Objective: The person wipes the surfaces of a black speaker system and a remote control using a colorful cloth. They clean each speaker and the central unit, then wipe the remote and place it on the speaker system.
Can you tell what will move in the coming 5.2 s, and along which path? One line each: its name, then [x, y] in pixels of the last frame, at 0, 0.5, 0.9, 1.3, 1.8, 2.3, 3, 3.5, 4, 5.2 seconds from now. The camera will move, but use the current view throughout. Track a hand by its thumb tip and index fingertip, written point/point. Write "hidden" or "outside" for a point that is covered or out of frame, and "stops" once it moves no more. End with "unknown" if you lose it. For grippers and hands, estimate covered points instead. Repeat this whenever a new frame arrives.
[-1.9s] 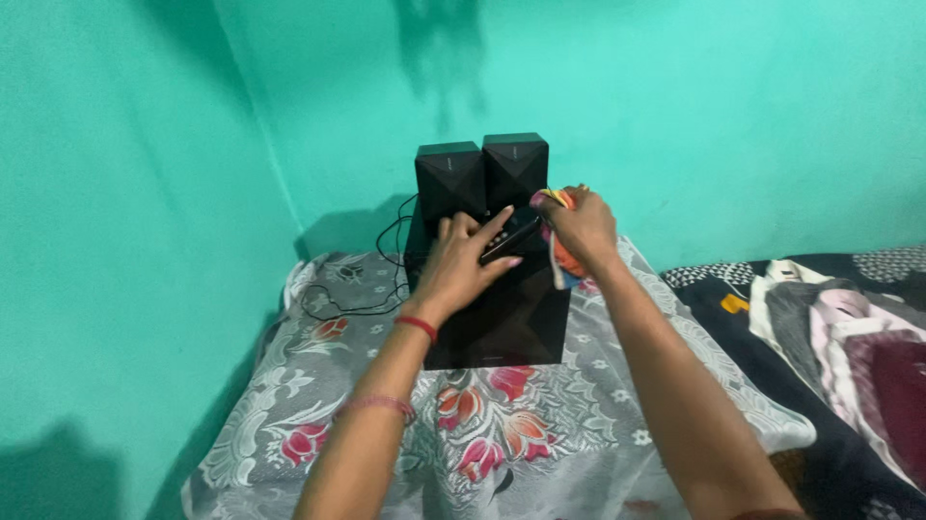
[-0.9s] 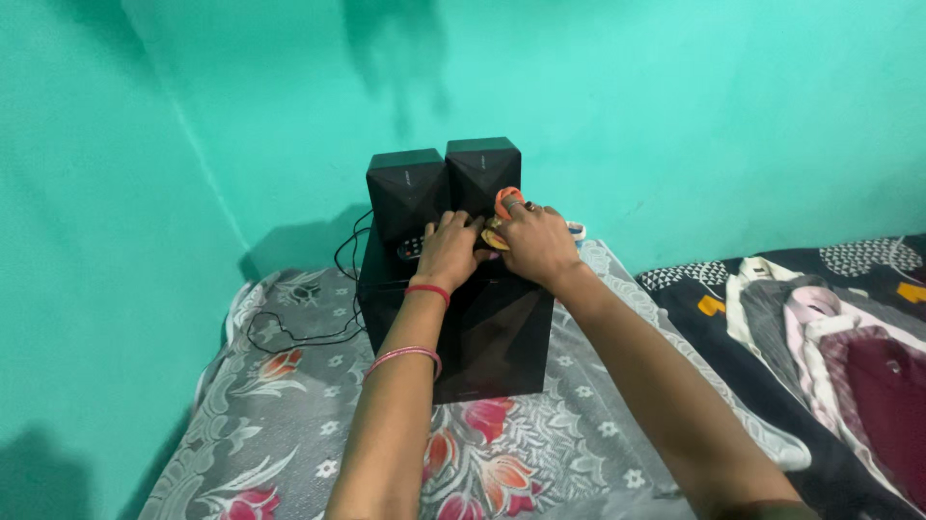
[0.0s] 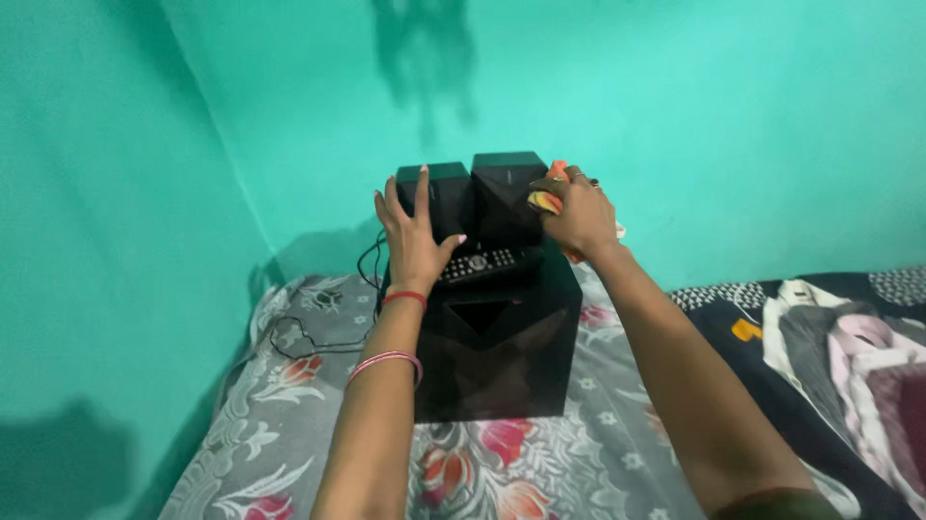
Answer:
colorful striped cloth: [551, 195] [524, 187] [527, 188] [528, 178] [449, 196] [297, 286] [378, 381] [365, 381] [294, 243] [281, 247]
thin black cable: [336, 347] [336, 347] [336, 347] [336, 347] [336, 347] [336, 347] [336, 347] [339, 338] [216, 257] [214, 243]
left hand: [465, 239]/[423, 167] [467, 235]/[438, 176] [464, 235]/[437, 178] [467, 234]/[433, 166] [410, 232]/[376, 177] [319, 310]/[313, 257] [328, 360]/[287, 345] [299, 315]/[308, 319] [236, 208]/[273, 199] [230, 212]/[256, 228]
right hand: [548, 219]/[534, 185] [529, 213]/[512, 169] [537, 208]/[513, 172] [540, 209]/[521, 162] [451, 170]/[470, 158] [305, 261]/[320, 241] [366, 367]/[379, 364] [350, 369]/[356, 358] [325, 239]/[331, 217] [313, 208]/[310, 209]

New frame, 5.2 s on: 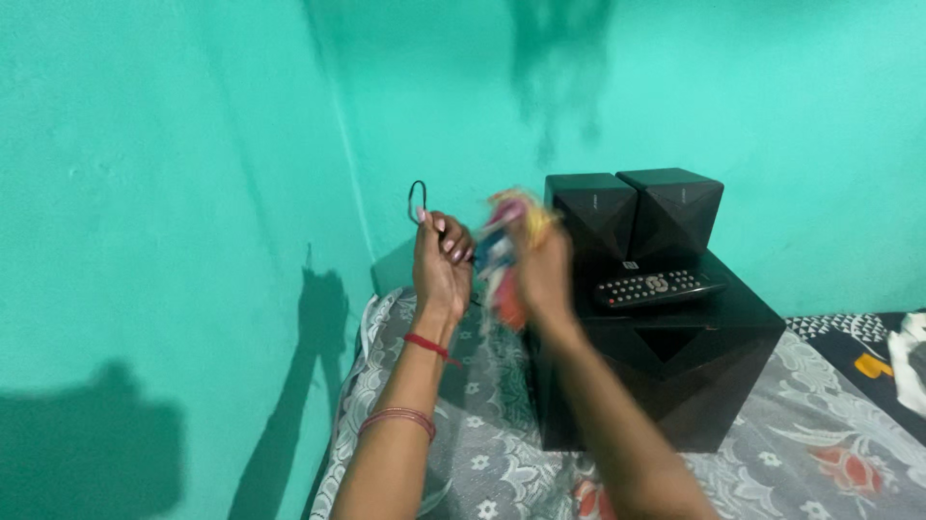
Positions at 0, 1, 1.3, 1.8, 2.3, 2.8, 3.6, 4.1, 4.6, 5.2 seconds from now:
colorful striped cloth: [506, 256] [484, 304] [489, 321] [500, 384] [490, 342] [491, 324] [493, 429] stops
thin black cable: [457, 248] [450, 288] [464, 300] [488, 308] [471, 289] [468, 290] [486, 306] [488, 389] stops
left hand: [418, 216]/[441, 233] [409, 276]/[431, 278] [470, 277]/[482, 292] [508, 316]/[492, 332] [486, 308]/[492, 311] [475, 317]/[480, 304] [466, 299]/[463, 264] [639, 248]/[608, 201] [680, 313]/[640, 264] [543, 240]/[562, 221]
right hand: [513, 216]/[499, 217] [486, 274]/[482, 271] [485, 296]/[486, 301] [474, 354]/[478, 341] [504, 272]/[499, 282] [523, 263]/[544, 257] [494, 284]/[495, 269] [670, 235]/[669, 202] [708, 293]/[699, 254] [865, 224]/[792, 200]

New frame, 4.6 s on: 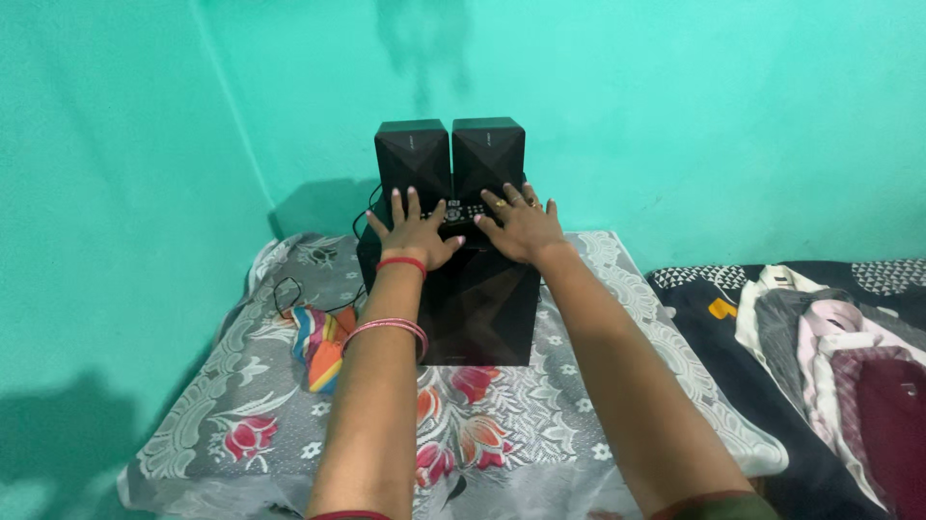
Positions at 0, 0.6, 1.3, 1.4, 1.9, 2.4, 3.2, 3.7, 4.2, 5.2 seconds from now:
left hand: [463, 240]/[441, 200] [339, 172]/[378, 162] [464, 154]/[434, 123] [465, 186]/[444, 145] [464, 206]/[441, 164] [467, 207]/[445, 171] [468, 205]/[442, 161] [468, 207]/[443, 162] stops
right hand: [479, 221]/[487, 191] [599, 165]/[562, 147] [491, 162]/[511, 130] [487, 183]/[501, 146] [482, 199]/[496, 164] [480, 199]/[491, 161] [480, 203]/[492, 165] [483, 208]/[495, 168] unknown

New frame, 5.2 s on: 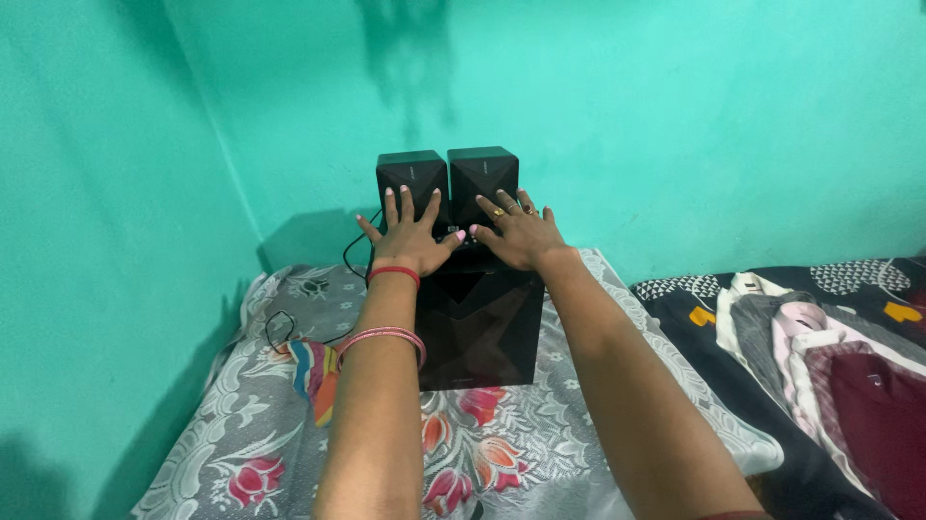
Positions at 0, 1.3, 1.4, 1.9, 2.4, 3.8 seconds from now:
right hand: [473, 231]/[481, 196] [472, 236]/[481, 201] [472, 236]/[481, 201] [476, 221]/[485, 194] [558, 182]/[540, 190] [535, 175]/[551, 135]

